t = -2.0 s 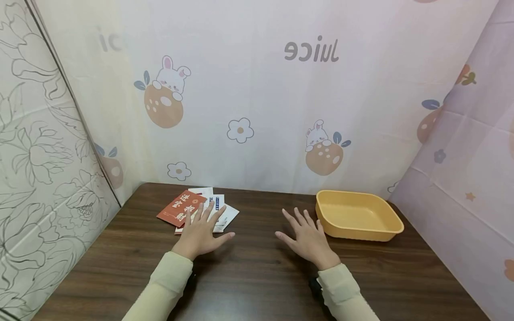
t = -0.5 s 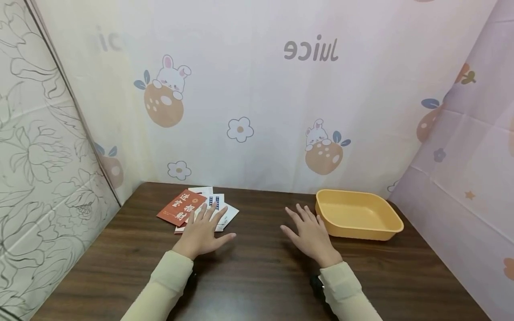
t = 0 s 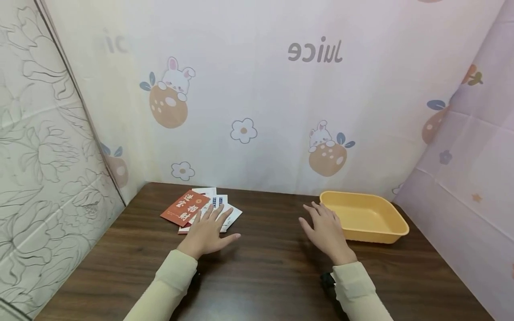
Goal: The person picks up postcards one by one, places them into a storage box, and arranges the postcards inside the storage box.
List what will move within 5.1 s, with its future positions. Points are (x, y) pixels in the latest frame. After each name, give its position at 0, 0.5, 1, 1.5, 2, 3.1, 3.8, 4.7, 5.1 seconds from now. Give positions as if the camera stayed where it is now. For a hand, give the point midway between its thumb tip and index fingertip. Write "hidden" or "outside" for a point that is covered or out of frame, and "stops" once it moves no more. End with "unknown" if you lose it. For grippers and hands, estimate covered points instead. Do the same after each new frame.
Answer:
yellow plastic storage box: (363, 218) (363, 218) (363, 218) (363, 218) (363, 218) (359, 218) (352, 220) (332, 223) (322, 225)
left hand: (242, 223) (247, 225) (251, 226) (257, 230) (263, 235) (275, 245) (269, 237) (255, 226) (245, 219)
right hand: (311, 214) (329, 211) (359, 209) (377, 208) (390, 208) (407, 209) (397, 214) (375, 213) (365, 216)

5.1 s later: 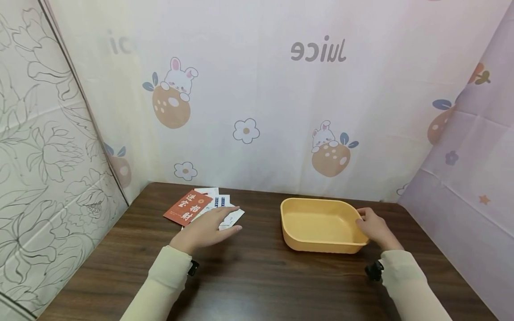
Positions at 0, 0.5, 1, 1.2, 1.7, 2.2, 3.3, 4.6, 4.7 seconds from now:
yellow plastic storage box: (324, 226) (318, 227) (306, 232) (302, 234) (294, 237) (290, 239) (282, 241) stops
left hand: (248, 219) (239, 217) (228, 215) (224, 213) (216, 212) (207, 210) (199, 210) (196, 199) (195, 199)
right hand: (369, 217) (359, 217) (348, 221) (344, 222) (336, 226) (332, 224) (325, 226) stops

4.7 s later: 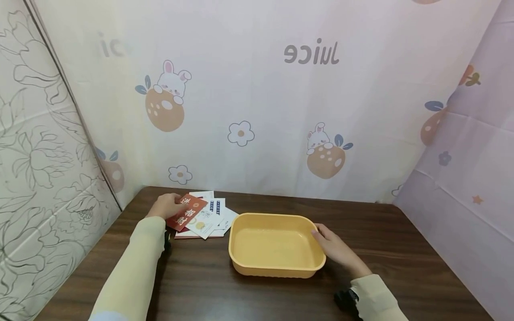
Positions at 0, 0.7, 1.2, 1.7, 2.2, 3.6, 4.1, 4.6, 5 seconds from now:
orange-red postcard with white characters: (187, 210) (188, 211) (188, 210) (188, 207) (188, 203) (236, 195) (260, 213) (272, 234) (274, 242)
left hand: (189, 203) (190, 208) (192, 205) (190, 195) (187, 189) (238, 178) (266, 197) (281, 218) (285, 226)

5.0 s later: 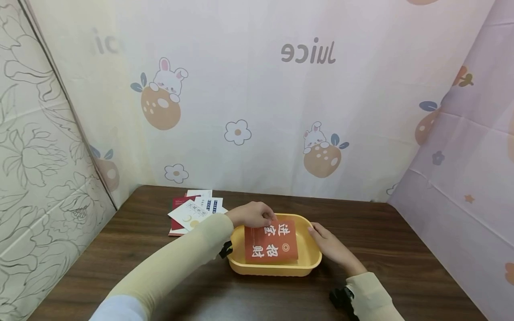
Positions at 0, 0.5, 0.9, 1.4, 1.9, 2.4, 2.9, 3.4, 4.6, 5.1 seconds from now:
left hand: (281, 225) (281, 229) (280, 235) (279, 237) (282, 231) (271, 207) (245, 190) (222, 190) (207, 218) (206, 217)

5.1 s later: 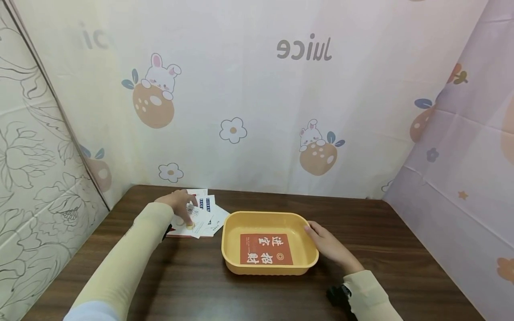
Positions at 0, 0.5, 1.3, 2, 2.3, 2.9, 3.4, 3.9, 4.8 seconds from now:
white postcard with yellow moon and sun: (189, 218) (188, 219) (188, 209) (202, 197) (221, 198) (241, 207) (262, 220) (267, 230) (269, 246)
left hand: (201, 217) (198, 208) (196, 193) (206, 182) (223, 183) (245, 190) (265, 204) (272, 216) (276, 230)

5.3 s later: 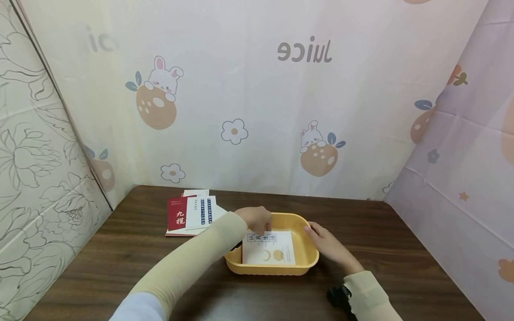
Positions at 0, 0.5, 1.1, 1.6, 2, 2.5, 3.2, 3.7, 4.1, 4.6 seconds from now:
left hand: (273, 235) (273, 237) (276, 227) (271, 216) (258, 200) (239, 193) (213, 200) (200, 205) stops

